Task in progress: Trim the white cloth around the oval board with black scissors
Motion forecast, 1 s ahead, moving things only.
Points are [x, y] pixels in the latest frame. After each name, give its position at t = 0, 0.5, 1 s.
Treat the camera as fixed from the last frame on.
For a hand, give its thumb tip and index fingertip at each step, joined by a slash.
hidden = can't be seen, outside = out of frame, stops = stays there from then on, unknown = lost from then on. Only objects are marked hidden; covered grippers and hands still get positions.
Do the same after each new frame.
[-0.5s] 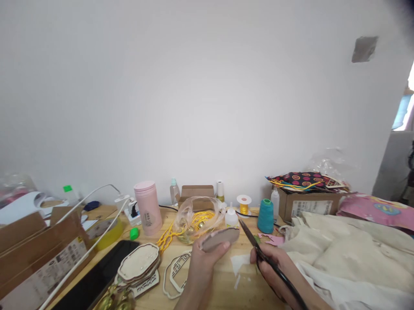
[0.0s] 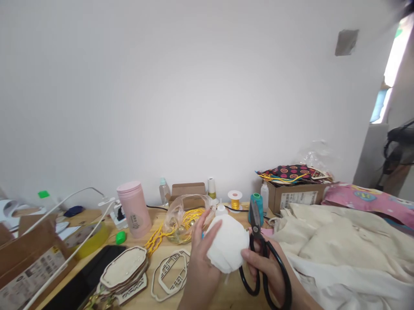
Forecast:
oval board covered with white cloth: [228, 244] [211, 237] [204, 233]
black scissors: [261, 252] [252, 250] [249, 254]
left hand: [225, 248]/[220, 222] [221, 237]/[209, 215] [209, 232]/[197, 212]
right hand: [241, 249]/[249, 255] [237, 250]/[239, 248] [236, 258]/[237, 252]

